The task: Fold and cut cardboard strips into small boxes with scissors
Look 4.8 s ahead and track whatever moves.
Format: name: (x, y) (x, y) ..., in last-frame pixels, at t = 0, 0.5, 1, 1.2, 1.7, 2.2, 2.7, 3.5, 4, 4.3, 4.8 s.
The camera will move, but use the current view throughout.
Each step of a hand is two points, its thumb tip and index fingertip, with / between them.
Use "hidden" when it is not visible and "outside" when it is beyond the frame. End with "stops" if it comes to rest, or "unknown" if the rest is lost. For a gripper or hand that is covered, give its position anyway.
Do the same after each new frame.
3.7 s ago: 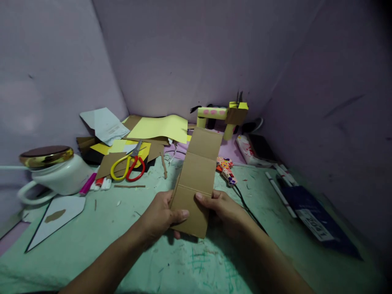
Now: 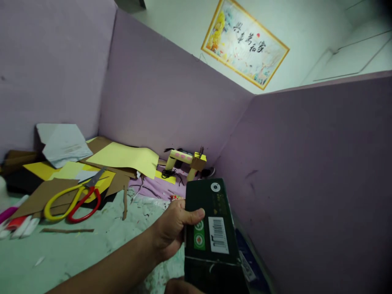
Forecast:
creased brown cardboard strips: (211, 241) (213, 239) (167, 224) (150, 238) (157, 227) (154, 230) (158, 225) (170, 236) (175, 241) (182, 242) (160, 226)
left hand: (215, 214)/(212, 209) (215, 211)/(212, 209) (172, 185)/(178, 195) (149, 197)/(152, 204) (160, 238)/(157, 229) (159, 241)/(155, 230) (161, 239)/(156, 228) (170, 254)/(165, 239) (173, 256)/(168, 242) (179, 264)/(175, 249) (161, 238)/(158, 225)

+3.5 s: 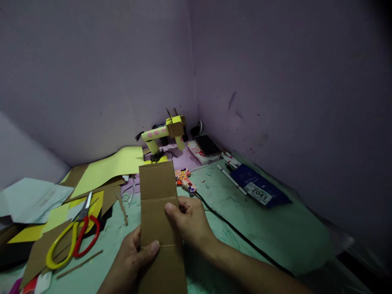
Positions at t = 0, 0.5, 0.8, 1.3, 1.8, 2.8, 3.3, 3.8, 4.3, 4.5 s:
creased brown cardboard strips: (160, 225) (166, 226) (169, 227) (148, 222) (155, 211) (162, 205) (165, 202) (166, 195) (182, 171) (181, 169)
scissors with red and yellow handles: (80, 231) (80, 231) (80, 231) (80, 231) (80, 231) (86, 227) (89, 222) (101, 234) (116, 248) hidden
left hand: (164, 243)/(164, 226) (166, 244)/(168, 226) (170, 251)/(173, 231) (149, 235)/(150, 219) (148, 226)/(150, 221) (75, 234)/(69, 235) (88, 235)/(86, 227) unknown
right hand: (166, 206)/(164, 214) (173, 189)/(174, 201) (176, 187)/(173, 195) (148, 237)/(147, 239) (152, 235)/(154, 230) (156, 226)/(159, 221) (161, 224)/(160, 221) (164, 215)/(165, 212) (173, 193)/(178, 187) (169, 196)/(177, 184)

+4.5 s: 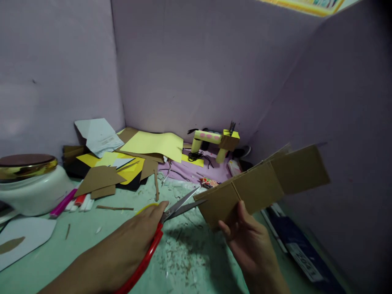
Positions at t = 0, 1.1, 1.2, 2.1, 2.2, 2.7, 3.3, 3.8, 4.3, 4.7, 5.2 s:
creased brown cardboard strips: (258, 186) (254, 187) (253, 187) (246, 189) (247, 190) (250, 192) (242, 191) (246, 194) (245, 195) (238, 196) (239, 195)
scissors with red and yellow handles: hidden hidden hidden (168, 230) (169, 230) (172, 228) (172, 235) (176, 230) (177, 232) stops
right hand: (238, 204)/(237, 196) (230, 205)/(227, 198) (230, 205)/(227, 199) (221, 206)/(216, 196) (220, 206)/(214, 197) (218, 208)/(214, 198) (218, 209)/(213, 198) (219, 208)/(214, 199) (219, 211)/(214, 201) (214, 211)/(208, 202) (214, 213)/(206, 207)

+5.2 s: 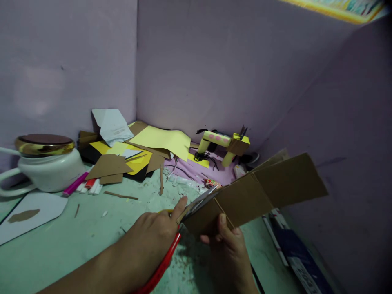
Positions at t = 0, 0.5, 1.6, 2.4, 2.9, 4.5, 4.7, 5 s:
creased brown cardboard strips: (245, 199) (241, 198) (235, 199) (238, 199) (236, 197) (230, 195) (230, 195) (218, 194)
scissors with red and yellow handles: (180, 226) (178, 224) (182, 222) (185, 221) (179, 225) (177, 229) (175, 225) (146, 196)
left hand: (153, 238)/(183, 198) (170, 226)/(183, 203) (178, 223)/(183, 203) (184, 221)/(184, 198) (175, 226)/(179, 212) (167, 245)/(180, 212) (172, 232)/(181, 217) (146, 194)/(146, 190)
right hand: (217, 213)/(209, 207) (213, 215)/(206, 207) (210, 215)/(204, 215) (210, 213)/(203, 211) (209, 213)/(203, 207) (209, 211)/(206, 203) (208, 211)/(204, 202) (205, 213)/(196, 209)

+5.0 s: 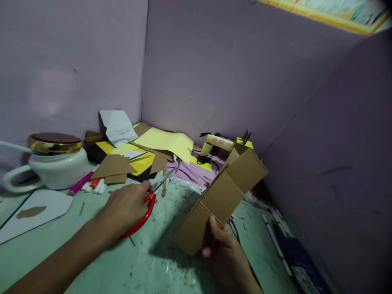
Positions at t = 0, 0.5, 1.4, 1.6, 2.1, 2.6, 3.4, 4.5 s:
creased brown cardboard strips: (222, 198) (194, 212) (190, 215) (189, 216) (182, 226) (191, 225) (184, 226) (200, 216)
scissors with red and yellow handles: (150, 197) (131, 198) stops
left hand: (149, 195)/(150, 191) (179, 213)/(188, 207) (169, 211)/(184, 191) (179, 205)/(185, 203) (185, 205)/(186, 206) (196, 206)/(188, 213) (191, 174)/(189, 173) (177, 187)/(171, 201)
right hand: (209, 216)/(199, 211) (192, 233)/(178, 232) (190, 237)/(176, 239) (187, 240)/(175, 241) (189, 249)/(175, 245) (197, 178)/(193, 176) (190, 195)/(183, 182) (213, 188)/(209, 179)

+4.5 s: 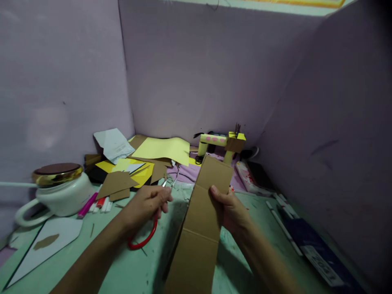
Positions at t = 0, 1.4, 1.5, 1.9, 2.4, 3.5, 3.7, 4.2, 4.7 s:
creased brown cardboard strips: (202, 216) (208, 196) (210, 197) (210, 197) (211, 194) (210, 198) (198, 194) (197, 189) (206, 190)
left hand: (175, 194)/(173, 208) (205, 227)/(202, 224) (205, 228)/(203, 223) (204, 228)/(204, 223) (182, 202)/(178, 214) (197, 221)/(194, 230) (189, 208)/(186, 217) (190, 206)/(188, 208) (199, 216)/(190, 226)
right hand: (209, 188)/(206, 180) (209, 187)/(204, 183) (209, 187)/(206, 183) (210, 188)/(206, 184) (213, 185)/(211, 179) (209, 187)/(207, 185) (198, 197)/(193, 197) (212, 179)/(189, 199) (212, 184)/(210, 180)

